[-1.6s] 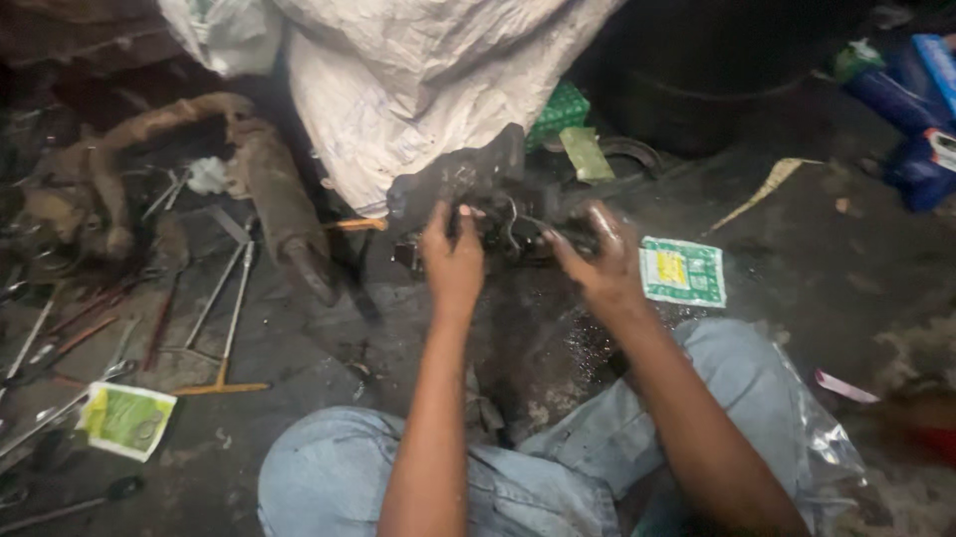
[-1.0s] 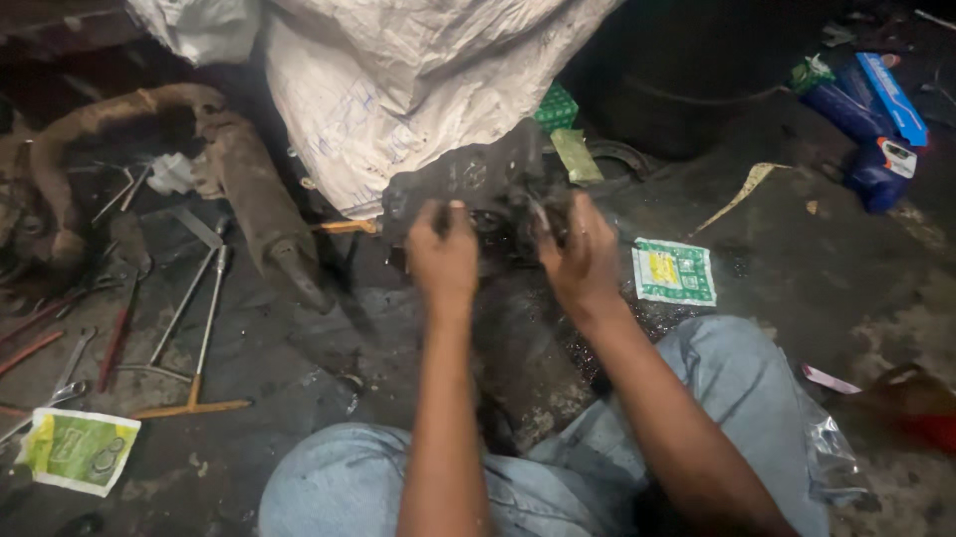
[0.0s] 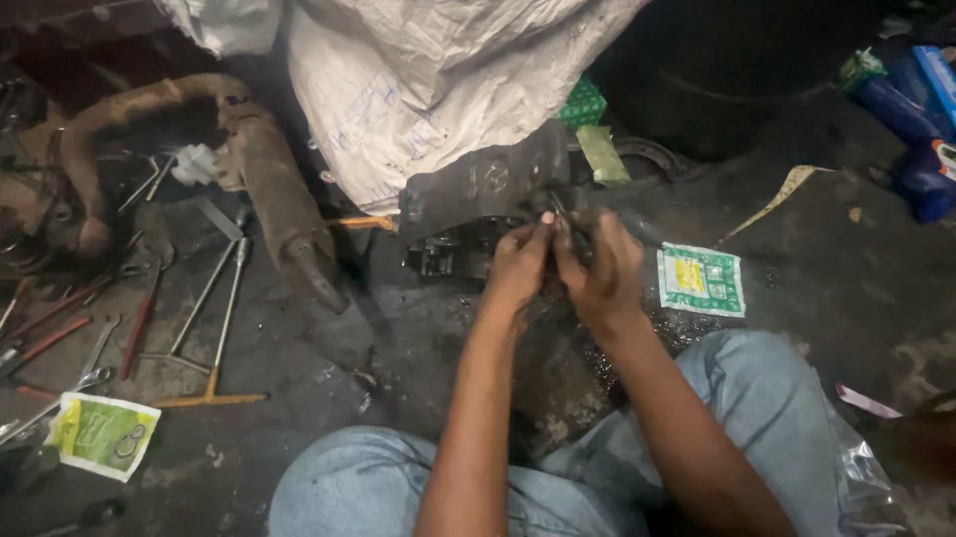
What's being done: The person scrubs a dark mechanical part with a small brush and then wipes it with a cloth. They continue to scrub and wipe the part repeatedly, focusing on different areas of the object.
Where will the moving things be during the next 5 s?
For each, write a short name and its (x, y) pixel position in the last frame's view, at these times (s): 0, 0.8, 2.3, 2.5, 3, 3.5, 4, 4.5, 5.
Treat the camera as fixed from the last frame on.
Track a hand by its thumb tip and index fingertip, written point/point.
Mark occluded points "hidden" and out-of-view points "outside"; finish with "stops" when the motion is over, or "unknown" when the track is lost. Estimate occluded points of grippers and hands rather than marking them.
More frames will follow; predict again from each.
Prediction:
dark metal engine casing: (490, 201) (488, 197) (486, 198) (484, 195) (485, 203) (477, 181) (483, 200) (485, 190) (478, 188)
small thin metal hand tool: (562, 210) (553, 196) (558, 195) (552, 193) (558, 187) (564, 180) (571, 174) (561, 173) (559, 173)
left hand: (546, 219)/(563, 232) (556, 218)/(553, 229) (556, 217)/(550, 223) (554, 215)/(549, 226) (570, 219)/(567, 228) (571, 181)/(562, 191) (557, 202)/(553, 206) (560, 196)/(556, 209) (552, 192)/(543, 195)
right hand: (560, 231)/(578, 221) (566, 206)/(580, 198) (569, 207)/(578, 208) (563, 200)/(568, 214) (579, 205)/(566, 221) (843, 156)/(814, 164) (584, 182)/(591, 183) (566, 175)/(579, 180) (712, 85)/(743, 22)

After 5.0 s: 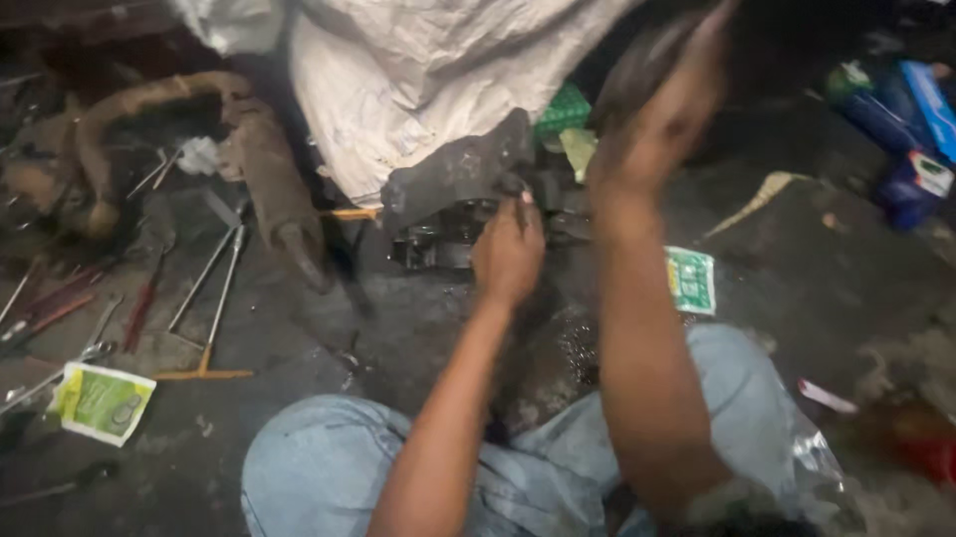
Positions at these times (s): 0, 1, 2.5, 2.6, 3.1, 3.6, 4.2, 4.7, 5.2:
dark metal engine casing: (463, 194) (471, 196) (471, 201) (470, 200) (470, 200) (462, 201) (445, 214) (445, 247) (464, 223)
small thin metal hand tool: (537, 183) (536, 185) (537, 190) (535, 186) (546, 165) (558, 143) (433, 157) (439, 150) (445, 142)
left hand: (528, 199)/(522, 203) (538, 206)/(531, 215) (538, 212)/(531, 217) (537, 211)/(531, 215) (540, 212)/(531, 215) (529, 208)/(518, 212) (515, 222)/(506, 223) (447, 160)/(495, 121) (876, 246)/outside
right hand: (657, 107)/(684, 56) (544, 188)/(542, 195) (547, 189)/(552, 198) (546, 184)/(554, 194) (609, 174)/(605, 160) (561, 131)/(576, 137) (433, 163)/(459, 154) (474, 147)/(491, 142) (442, 152)/(463, 137)

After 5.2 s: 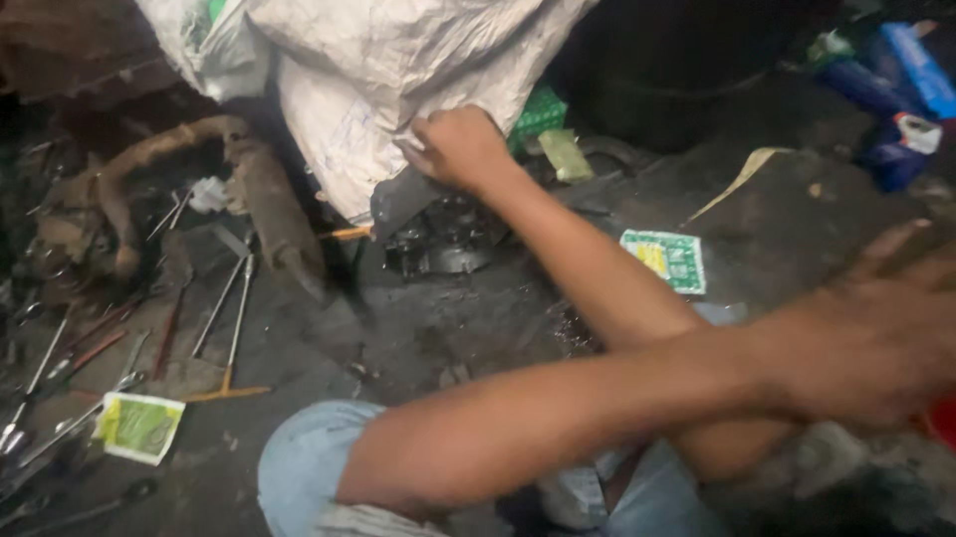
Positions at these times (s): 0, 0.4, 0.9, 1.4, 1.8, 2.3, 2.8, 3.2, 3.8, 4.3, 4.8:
dark metal engine casing: (436, 216) (447, 213) (450, 215) (444, 204) (444, 200) (448, 188) stops
small thin metal hand tool: (408, 142) (413, 140) (418, 135) (502, 112) (569, 94) (547, 220) (550, 216) (551, 210) (553, 211) (556, 215) (551, 206)
left hand: (817, 191)/(893, 142) (736, 203)/(771, 176) (717, 162)/(780, 130) (365, 227)/(316, 203) (359, 211)/(336, 193) (444, 216)/(434, 193) (447, 211)/(441, 186) (447, 212)/(438, 178) (397, 186)/(381, 175) (366, 173)/(374, 177) (476, 202)/(433, 151)
right hand: (405, 151)/(425, 135) (408, 151)/(426, 133) (415, 141)/(443, 141) (456, 85)/(459, 105) (560, 113)/(561, 101) (553, 228)/(553, 212) (559, 225)/(564, 216) (559, 221)/(558, 214) (560, 219)/(559, 214) (553, 230)/(560, 199) (555, 215)/(556, 196)

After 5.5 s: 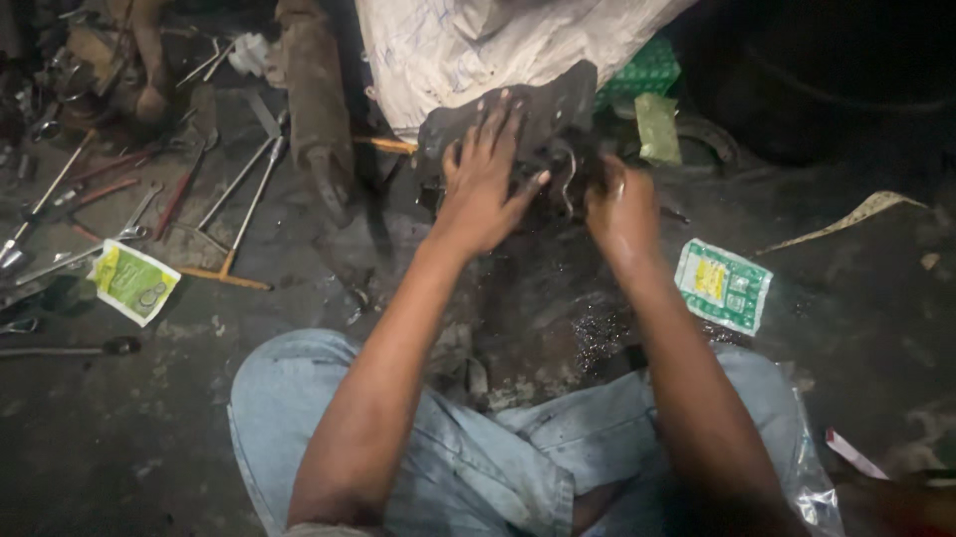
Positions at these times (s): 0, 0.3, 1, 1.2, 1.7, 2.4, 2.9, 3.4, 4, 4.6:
left hand: (546, 178)/(516, 104) (547, 178)/(517, 105) (549, 180)/(521, 109) (543, 181)/(512, 106) (509, 211)/(510, 132) (503, 211)/(515, 128) (514, 209)/(515, 130) (503, 212)/(512, 128) (506, 216)/(508, 130) (508, 217)/(507, 136)
right hand: (593, 187)/(602, 155) (589, 174)/(594, 155) (589, 169)/(594, 165) (575, 201)/(597, 175) (574, 220)/(578, 211) (572, 220)/(574, 208) (566, 224)/(567, 201) (573, 211)/(580, 203) (573, 203)/(594, 175) (580, 194)/(587, 181)

